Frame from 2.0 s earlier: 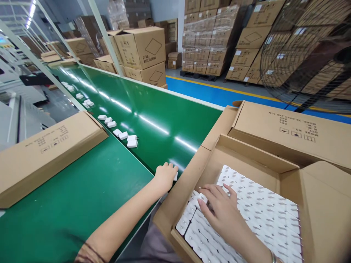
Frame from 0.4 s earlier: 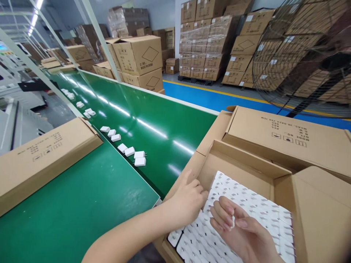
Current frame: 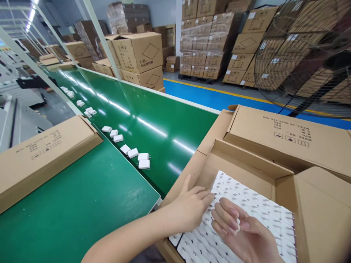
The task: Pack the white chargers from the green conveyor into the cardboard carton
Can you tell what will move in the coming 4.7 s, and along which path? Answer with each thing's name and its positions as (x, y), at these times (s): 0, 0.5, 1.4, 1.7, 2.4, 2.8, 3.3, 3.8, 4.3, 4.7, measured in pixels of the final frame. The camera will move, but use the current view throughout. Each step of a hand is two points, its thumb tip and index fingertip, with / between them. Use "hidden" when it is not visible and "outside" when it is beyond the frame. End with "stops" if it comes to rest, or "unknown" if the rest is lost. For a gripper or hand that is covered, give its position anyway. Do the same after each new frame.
white USB charger: (144, 164) (144, 164) (144, 164) (144, 164) (178, 176) (196, 218) (204, 188) (198, 198) hidden hidden
white USB charger: (143, 156) (143, 156) (143, 156) (143, 156) (143, 156) (143, 156) (143, 156) (143, 156) (168, 173) (178, 201)
white USB charger: (126, 149) (126, 149) (126, 149) (126, 149) (126, 149) (126, 149) (126, 149) (126, 149) (161, 172) (155, 206)
left hand: (202, 212)/(217, 205) (203, 213)/(208, 223) (195, 207)/(199, 216) (177, 195)/(181, 199) (172, 181)/(180, 175) (198, 221)/(201, 210) (195, 193)/(207, 186) (192, 186)/(200, 186) (158, 181)/(166, 175) (172, 201)/(177, 192)
right hand: (238, 222)/(239, 224) (232, 217)/(227, 218) (223, 224)/(221, 221) (222, 211)/(217, 204) (229, 197)/(229, 210) (219, 201)/(221, 217) (218, 201)/(220, 214) (220, 198)/(219, 213) (170, 169)/(169, 168) (193, 201)/(184, 186)

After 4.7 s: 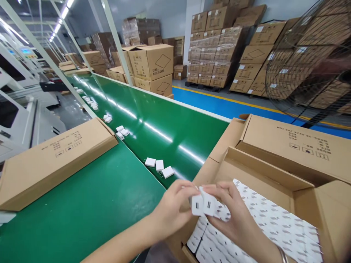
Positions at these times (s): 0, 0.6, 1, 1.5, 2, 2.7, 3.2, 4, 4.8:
white USB charger: (208, 203) (220, 232) (256, 196) (230, 184) (223, 198) hidden hidden hidden hidden
white USB charger: (197, 204) (206, 226) (198, 192) (208, 192) (214, 192) hidden hidden hidden hidden
white USB charger: (183, 188) (183, 188) (183, 188) (183, 188) (183, 188) (174, 187) (207, 189) (234, 233) (240, 190)
white USB charger: (160, 166) (160, 166) (160, 166) (160, 166) (160, 166) (167, 161) (178, 171) (219, 226) (220, 184)
left hand: (192, 205)/(199, 196) (209, 236)/(214, 219) (211, 210)/(209, 183) (215, 185)/(220, 186) (190, 173)/(199, 172) (170, 166)/(171, 161) (181, 183)/(179, 161) (212, 239)/(223, 223) (216, 193)/(216, 174)
right hand: (212, 207)/(203, 190) (218, 235)/(209, 217) (244, 205)/(242, 191) (230, 189)/(231, 186) (225, 179)/(221, 181) (177, 194)/(175, 188) (216, 198)/(209, 189) (231, 258)/(223, 230) (236, 198)/(235, 190)

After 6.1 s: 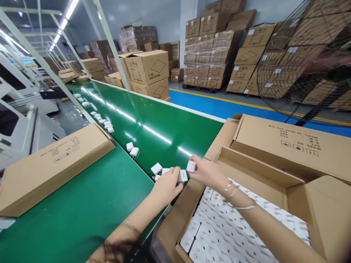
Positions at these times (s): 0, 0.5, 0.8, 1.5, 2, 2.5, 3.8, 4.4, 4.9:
white USB charger: (191, 167) (218, 224) (218, 222) (232, 170) hidden hidden hidden hidden hidden
white USB charger: (183, 175) (200, 216) (201, 214) hidden hidden hidden hidden hidden hidden
stack of four white chargers: (160, 172) (160, 172) (160, 172) (160, 172) (181, 187) (165, 179) (147, 206) (133, 211) (238, 228)
white USB charger: (130, 146) (130, 146) (130, 146) (130, 146) (130, 146) (130, 146) (130, 146) (130, 146) (179, 187)
left hand: (180, 186)/(181, 178) (201, 227)/(206, 208) (200, 226)/(205, 206) (218, 175)/(225, 171) (182, 190)/(180, 187) (159, 181)/(158, 180) (135, 220)/(143, 208) (126, 232)/(134, 231) (180, 192)/(186, 188)
right hand: (190, 175)/(189, 169) (215, 243)/(209, 216) (213, 240)/(209, 217) (225, 174)/(228, 175) (212, 172)/(210, 173) (178, 185)/(177, 182) (151, 220)/(147, 202) (126, 227)/(132, 206) (228, 194)/(218, 215)

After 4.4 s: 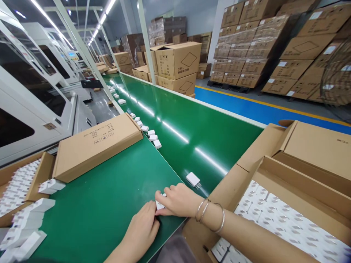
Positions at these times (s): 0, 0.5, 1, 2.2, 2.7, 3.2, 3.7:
stack of four white chargers: (161, 202) (312, 262) outside outside outside outside (334, 224)
white USB charger: (192, 179) (222, 191) (225, 184) (336, 226) (335, 214) hidden hidden
stack of five white chargers: hidden hidden (188, 153) (188, 153) (188, 153) (188, 153) (189, 160)
left hand: (152, 220)/(160, 221) (207, 195)/(213, 192) (199, 194)/(208, 194) (249, 203)/(255, 227) (284, 199)/(264, 196) (326, 218)/(321, 224) (180, 172)/(186, 169)
right hand: (154, 217)/(158, 197) (279, 213)/(261, 232) (297, 223)/(275, 242) (286, 220)/(263, 238) outside/(341, 218) unknown

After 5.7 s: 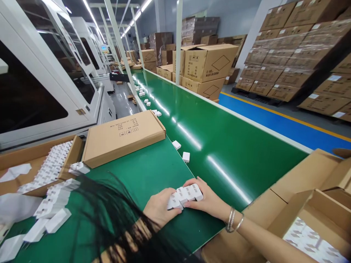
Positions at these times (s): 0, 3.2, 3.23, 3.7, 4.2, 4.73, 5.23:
stack of five white chargers: (185, 196) outside outside outside outside (336, 231) hidden
pair of white chargers: (182, 150) (208, 179) (208, 179) (216, 184) outside outside outside
left hand: (176, 211)/(177, 197) (199, 177)/(204, 180) (199, 177)/(204, 180) (206, 187)/(213, 184) (302, 259)/(313, 244) outside/(334, 259) outside

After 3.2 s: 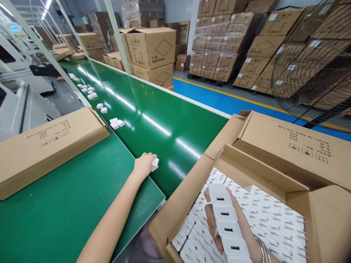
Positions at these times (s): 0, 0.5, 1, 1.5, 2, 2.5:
stack of five white chargers: (227, 223) (223, 222) (224, 189) (224, 170) hidden hidden
pair of white chargers: (155, 164) (160, 165) (185, 204) (197, 213) (255, 200) (308, 197)
left hand: (150, 164)/(156, 165) (157, 171)/(163, 166) (192, 202)/(197, 188) (200, 205)/(204, 194) (239, 213)/(239, 178) (277, 193)/(281, 188)
right hand: (222, 190)/(213, 225) (221, 185)/(212, 215) unknown

